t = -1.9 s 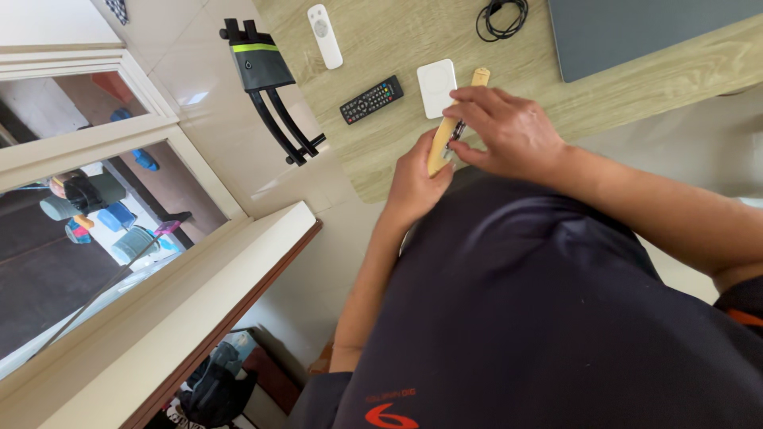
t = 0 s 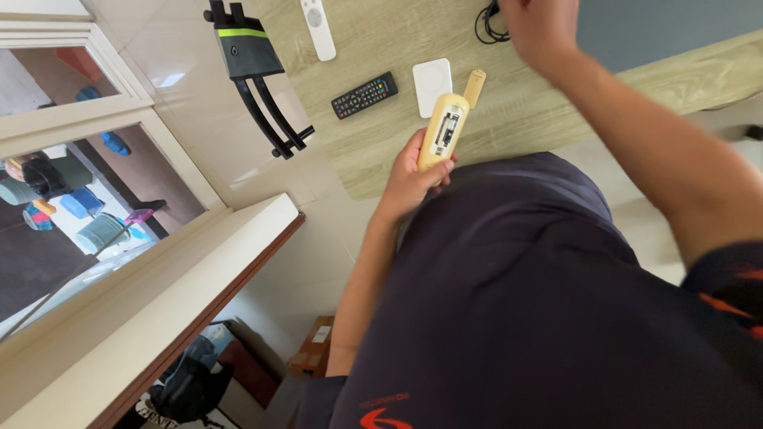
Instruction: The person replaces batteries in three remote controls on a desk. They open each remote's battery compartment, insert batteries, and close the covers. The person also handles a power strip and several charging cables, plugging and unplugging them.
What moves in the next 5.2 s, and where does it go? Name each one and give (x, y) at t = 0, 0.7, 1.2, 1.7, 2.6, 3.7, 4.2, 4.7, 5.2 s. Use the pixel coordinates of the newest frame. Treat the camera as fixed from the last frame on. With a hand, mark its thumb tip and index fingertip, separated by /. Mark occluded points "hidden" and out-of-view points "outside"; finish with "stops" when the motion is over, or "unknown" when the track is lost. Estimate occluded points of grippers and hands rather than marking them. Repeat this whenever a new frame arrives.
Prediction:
cream remote control: (442, 132) (442, 125) (442, 130) (444, 131) (449, 122) (422, 127) (424, 130) (446, 130) (448, 133)
cream battery cover: (473, 87) (473, 87) (473, 87) (473, 87) (473, 87) (473, 87) (477, 96) (489, 110) (453, 142)
small black and silver battery: (448, 129) (454, 128) (453, 133) (456, 131) (467, 118) hidden (515, 18) stops
left hand: (451, 163)/(446, 134) (465, 149)/(451, 134) (463, 153)/(449, 139) (463, 153)/(447, 132) (445, 148)/(436, 120) (436, 148)/(426, 137) (436, 150)/(433, 133) (461, 157)/(451, 140) (464, 152)/(460, 141)
right hand: outside/(513, 7) (453, 115)/(437, 103) (454, 122)/(438, 112) (459, 117)/(442, 108) (472, 97)/(443, 101) unknown

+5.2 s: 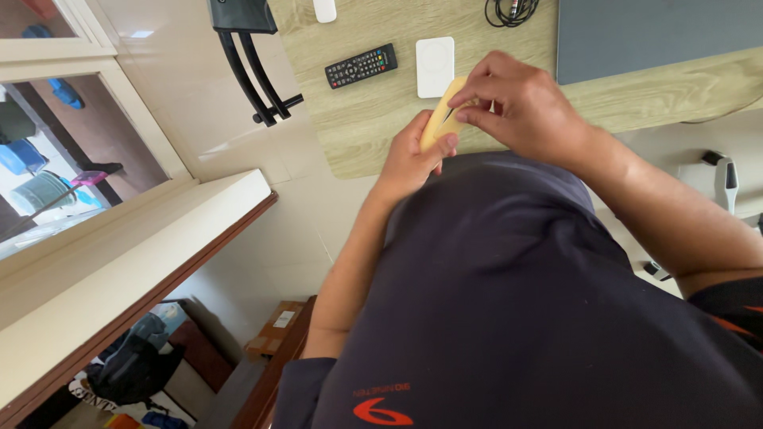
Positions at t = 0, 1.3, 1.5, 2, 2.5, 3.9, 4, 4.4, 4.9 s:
cream remote control: (442, 117) (469, 135) (480, 118) (434, 95) (409, 71) (345, 66) stops
black remote control: (361, 66) (361, 66) (377, 56) (364, 62) (284, 111) (413, 102) (408, 91) (430, 93) (425, 96)
black battery cover: hidden hidden hidden hidden (236, 100) (399, 100) (394, 86) (441, 73) (510, 71)
left hand: (456, 138)/(453, 126) (448, 160)/(437, 105) (408, 113)/(396, 59) (380, 81)/(376, 64) (305, 123)/(329, 106) (427, 71)/(428, 84) (421, 65)/(427, 80) (430, 86)/(433, 93) (414, 103)/(432, 92)
right hand: (458, 117)/(455, 97) (482, 143)/(478, 123) (490, 129)/(492, 110) (441, 103)/(451, 84) (415, 75)/(428, 50) (429, 81)/(418, 48) (436, 71)/(419, 44) (476, 63)/(475, 58) (513, 74)/(521, 55)

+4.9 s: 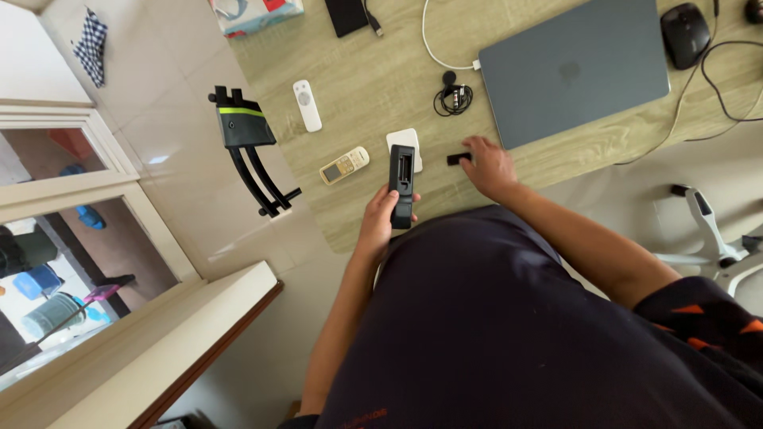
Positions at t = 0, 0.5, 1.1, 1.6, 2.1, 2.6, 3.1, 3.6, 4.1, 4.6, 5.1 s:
black remote control: (402, 186) (401, 192) (401, 189) (424, 185) (427, 192) (434, 197) (428, 200) (410, 205) (409, 201) (423, 195) (421, 216)
small black and silver battery: (457, 99) (457, 99) (457, 99) (457, 99) (457, 99) (457, 99) (457, 99) (451, 114) (447, 127) (434, 191) (434, 216)
small black and silver battery: (463, 97) (462, 100) (461, 105) (480, 146) (432, 175) (437, 184) (432, 190) (406, 192) (406, 189) (427, 192) (429, 216)
left hand: (394, 192)/(406, 182) (395, 204)/(408, 188) (395, 202)/(410, 186) (412, 197)/(429, 180) (418, 203)/(430, 192) (424, 208)/(437, 201) (421, 206)/(433, 202) (406, 204)/(415, 213) (408, 204)/(416, 204) (435, 203)/(431, 203) (433, 226)/(423, 226)
right hand: (465, 158)/(468, 144) (450, 104)/(462, 96) (474, 104)/(474, 108) (481, 148)/(473, 144) (430, 194)/(444, 184) (436, 201)/(438, 152) (448, 164)/(451, 139) (447, 110)/(457, 101) (456, 118)/(458, 115) (440, 190)/(444, 180) (445, 209)/(440, 197)

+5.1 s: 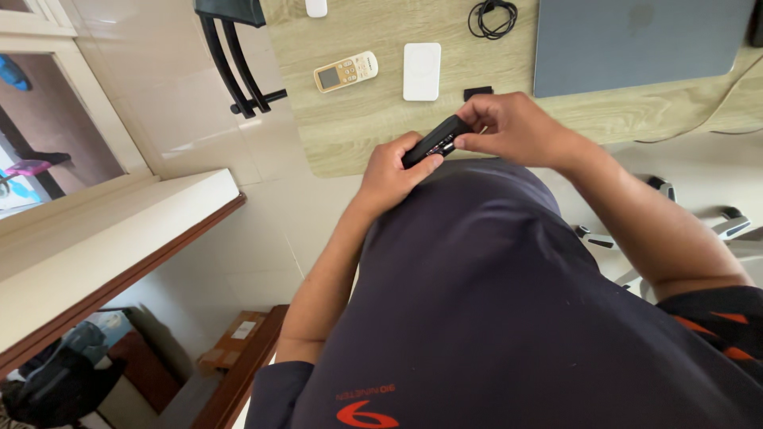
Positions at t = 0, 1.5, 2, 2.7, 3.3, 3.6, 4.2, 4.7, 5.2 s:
black remote control: (432, 144) (430, 121) (424, 122) (415, 126) (358, 130) (331, 126) (323, 128) stops
black battery cover: (478, 93) (439, 102) (431, 108) (418, 110) (353, 115) (325, 111) (317, 112) stops
small black and silver battery: (440, 145) (431, 113) hidden hidden hidden hidden hidden hidden hidden
left hand: (439, 160)/(427, 157) (439, 131)/(435, 130) (431, 129)/(428, 131) (417, 129)/(420, 136) (357, 134)/(365, 140) (329, 131)/(339, 137) (320, 131)/(330, 138) stops
right hand: (459, 144)/(457, 128) (443, 126)/(435, 93) (438, 140)/(432, 96) (425, 133)/(429, 121) (360, 138)/(356, 134) (332, 134)/(327, 133) (321, 137)/(316, 134) stops

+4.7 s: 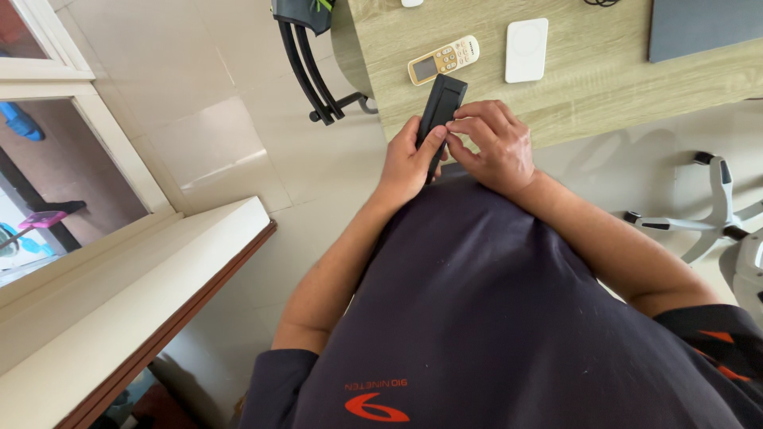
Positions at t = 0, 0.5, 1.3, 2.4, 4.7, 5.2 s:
black remote control: (438, 124) (438, 126) (444, 128) (439, 154) outside outside
left hand: (442, 128)/(440, 135) (442, 130)/(440, 137) (452, 136)/(445, 139) (426, 122)/(451, 142) (580, 41)/(577, 56) outside
right hand: (449, 133)/(454, 126) (450, 138)/(455, 130) (465, 132)/(471, 126) (461, 127)/(450, 106) outside unknown

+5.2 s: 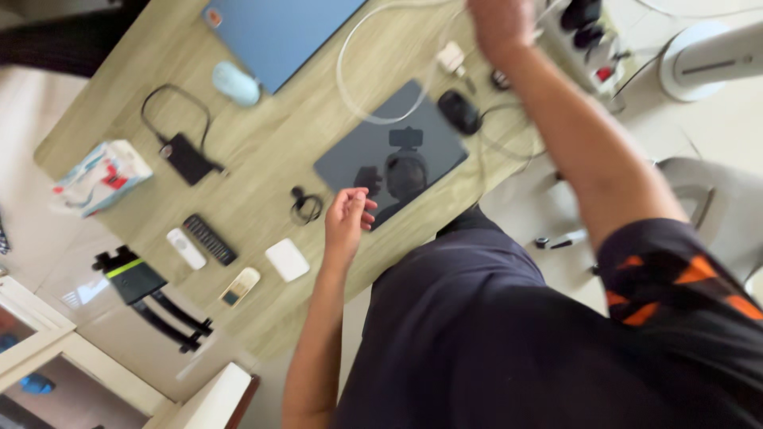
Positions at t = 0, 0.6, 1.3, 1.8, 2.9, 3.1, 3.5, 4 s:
white charger with cable: hidden outside outside (461, 25) (425, 59) stops
left hand: (362, 195)/(368, 194) (540, 44)/(547, 11) (530, 35)/outside (490, 65)/(482, 55) (409, 19)/outside (404, 19)/outside (403, 21)/outside (516, 21)/outside

